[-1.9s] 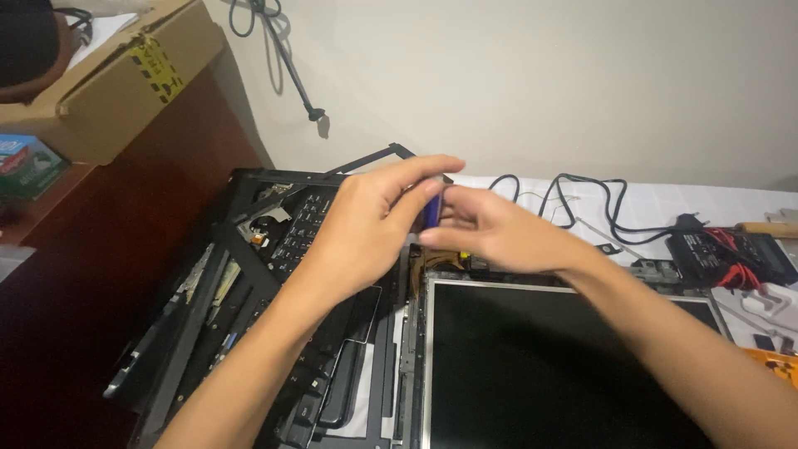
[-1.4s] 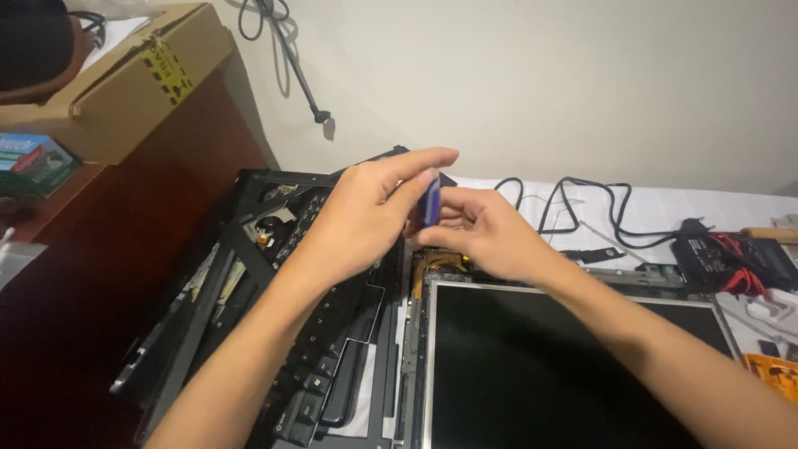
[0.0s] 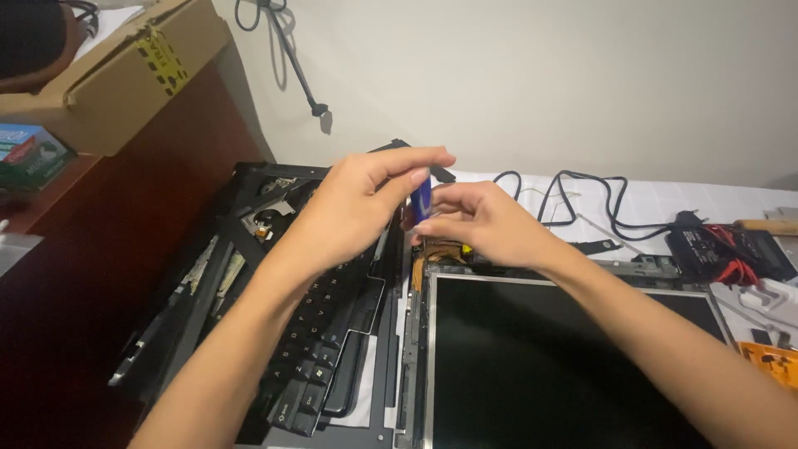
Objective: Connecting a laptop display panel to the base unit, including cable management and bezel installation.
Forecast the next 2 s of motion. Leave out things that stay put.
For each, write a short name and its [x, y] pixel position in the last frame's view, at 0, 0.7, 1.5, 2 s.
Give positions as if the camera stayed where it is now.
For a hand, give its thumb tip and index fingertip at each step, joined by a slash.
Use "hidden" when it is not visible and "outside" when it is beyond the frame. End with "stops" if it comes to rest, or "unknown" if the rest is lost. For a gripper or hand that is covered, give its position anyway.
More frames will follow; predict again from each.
left hand: [418, 172]/[452, 160] [437, 182]/[440, 163] [445, 186]/[444, 169] [429, 193]/[434, 176]
right hand: [418, 227]/[409, 227] [401, 245]/[407, 211] [408, 240]/[424, 218] [407, 242]/[438, 217]

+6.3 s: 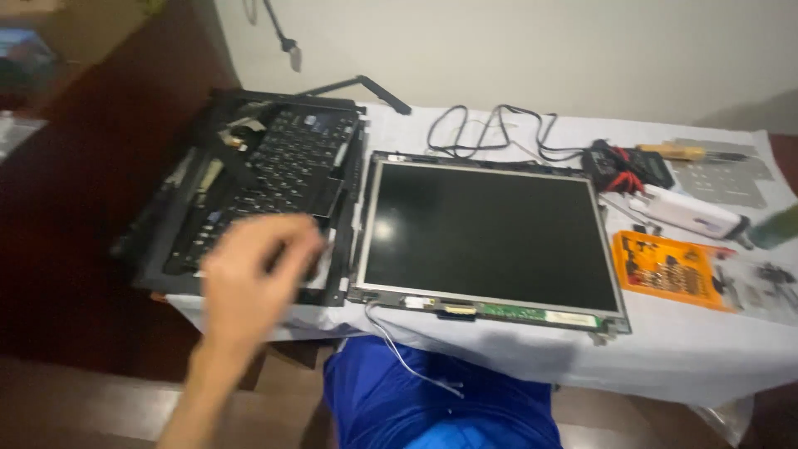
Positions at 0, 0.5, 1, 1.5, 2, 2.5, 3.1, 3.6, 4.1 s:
blue-handled screwdriver: hidden [746, 308] [743, 305] [636, 271] [431, 143] [397, 135] [479, 41] hidden hidden
black screen bezel frame: [264, 200] [269, 201] [279, 155] [262, 215] [251, 229] [243, 228] [237, 159] [355, 138] [491, 114]
black plastic trim strip: [224, 156] [215, 143] [212, 78] [278, 135] [276, 147] [271, 147] [263, 170] stops
left hand: [315, 240]/[311, 234] [253, 161]/[219, 158] [228, 99]/[231, 85] [288, 138]/[285, 134] [307, 169]/[290, 168] [307, 183]/[262, 166] [240, 139]/[204, 110] [311, 69]/[392, 23] [457, 217]/[474, 201]

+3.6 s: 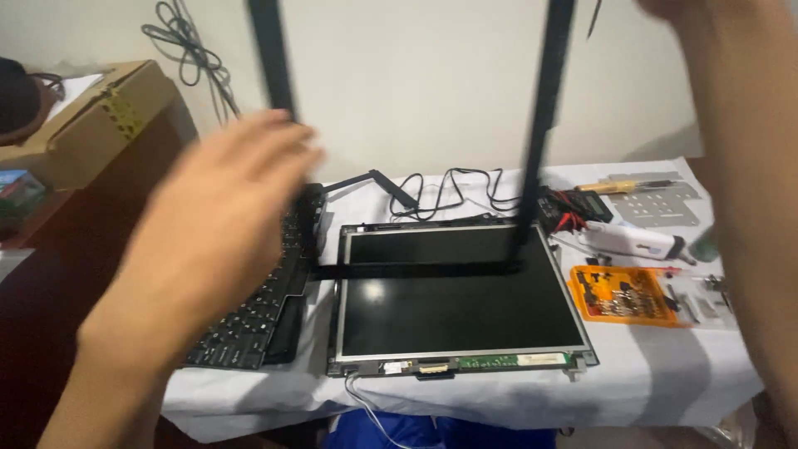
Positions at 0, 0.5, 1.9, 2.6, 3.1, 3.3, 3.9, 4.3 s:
blue-handled screwdriver: hidden hidden [563, 369] [481, 391] [489, 397] [490, 399] [487, 414] [490, 412]
black screen bezel frame: [316, 223] [429, 187] [435, 274] stops
display ribbon cable with connector: [433, 369] [433, 369] [431, 371] [432, 374] [441, 400] stops
left hand: [260, 187]/[321, 144] [417, 279]/[430, 262] [406, 375]/[426, 365] [404, 373]/[423, 366] [436, 374]/[432, 382] [435, 373]/[433, 380] [434, 371]/[445, 366] [437, 368]/[446, 366]

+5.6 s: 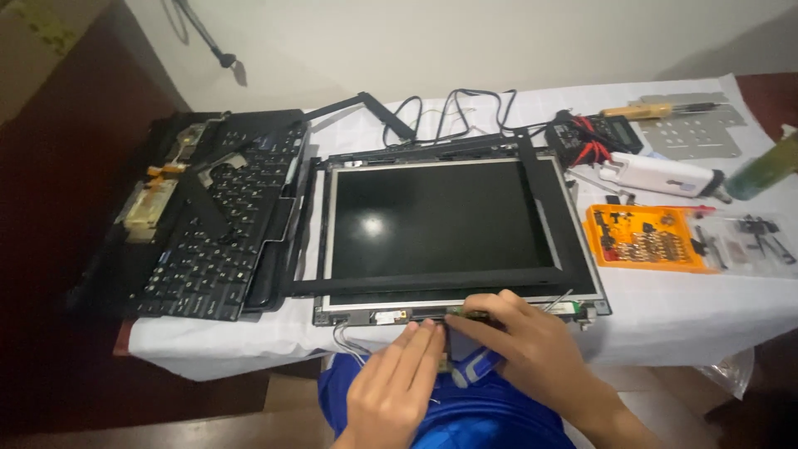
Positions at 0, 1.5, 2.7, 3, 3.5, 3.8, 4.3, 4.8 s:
blue-handled screwdriver: [480, 364] [642, 268] [600, 142] [608, 133] [606, 134] [583, 140] stops
black screen bezel frame: [428, 216] [441, 215] [425, 221] [431, 223] [453, 227] [449, 238] stops
display ribbon cable with connector: [443, 358] [462, 329] stops
left hand: [431, 337]/[439, 334] [454, 301]/[457, 264] [452, 312]/[464, 281] [460, 314]/[475, 282] [483, 321]/[500, 289] [485, 333]/[491, 296] [476, 304]/[474, 285] [363, 159]/[325, 145]
right hand: [494, 330]/[454, 318] [607, 260]/[593, 265] [577, 150]/[564, 142] [579, 141]/[570, 133] [573, 138]/[565, 141] [557, 153]/[549, 142] [556, 156]/[553, 145] [555, 155]/[562, 146]

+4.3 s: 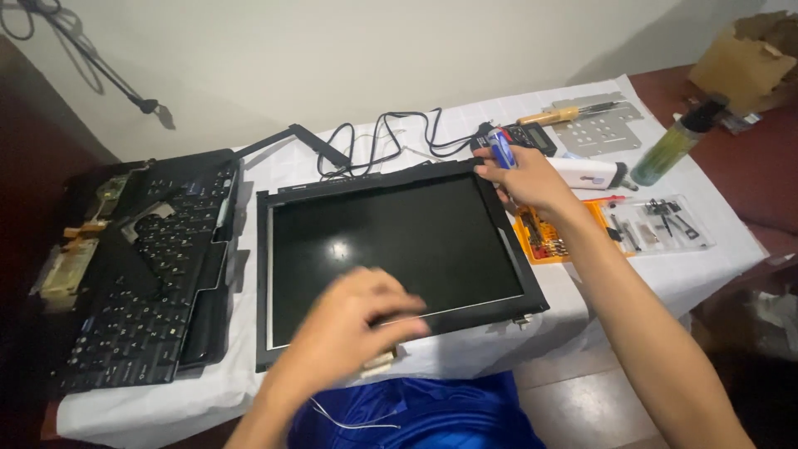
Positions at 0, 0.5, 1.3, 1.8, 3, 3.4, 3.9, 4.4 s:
blue-handled screwdriver: [503, 153] [502, 151] [579, 248] [561, 294] [599, 236] [551, 243] [431, 329] [428, 328]
black screen bezel frame: [393, 258] [397, 257] [393, 337] [390, 380] [384, 259] [372, 264] [341, 435] [356, 420]
laptop display panel: [391, 258] [396, 259] [393, 337] [390, 380] [367, 399] stops
left hand: [420, 323]/[417, 303] [299, 194]/[260, 184] [241, 257]/[241, 243] [245, 316]/[243, 309] [328, 367]/[329, 357] [342, 378]/[322, 375] [148, 440]/[152, 347] [235, 432]/[228, 400]
right hand: [480, 169]/[477, 158] [480, 167]/[486, 158] [537, 242]/[526, 212] [521, 286]/[511, 258] [553, 221]/[561, 169] [521, 254]/[505, 216] [410, 331]/[383, 328] [416, 321]/[391, 307]

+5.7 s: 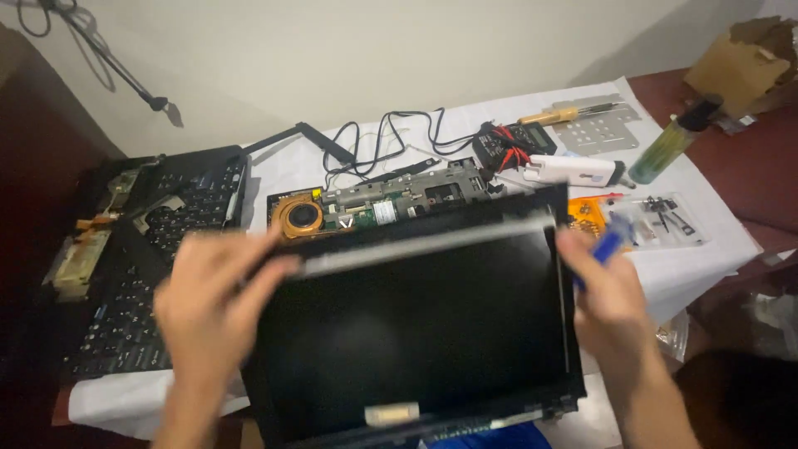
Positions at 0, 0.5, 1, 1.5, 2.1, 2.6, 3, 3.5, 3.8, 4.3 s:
blue-handled screwdriver: [603, 249] [547, 189] [550, 188] [549, 191] [550, 189] [549, 188] [544, 187] [548, 187] stops
black screen bezel frame: [411, 331] [410, 253] [409, 262] [404, 235] [418, 264] [420, 263] [421, 256] [427, 257] [426, 261] [432, 256]
laptop display panel: [411, 334] [414, 265] stops
display ribbon cable with connector: [391, 413] [391, 413] [391, 413] [391, 413] [391, 413] [391, 413] [384, 326] [390, 372] [411, 402] [414, 395]
left hand: [293, 263]/[278, 231] [324, 175]/[319, 157] [331, 181]/[330, 170] [318, 171]/[316, 161] [329, 198]/[324, 187] [347, 217]/[335, 197] [396, 339]/[405, 315] [396, 375]/[402, 365] [396, 394]/[406, 383] [394, 380]/[406, 381]
right hand: [559, 237]/[533, 244] [510, 176]/[507, 192] [521, 181]/[503, 191] [523, 179]/[503, 190] [522, 178]/[511, 197] [517, 189]/[512, 193] [514, 190]/[508, 187] [516, 186]/[516, 195] stops

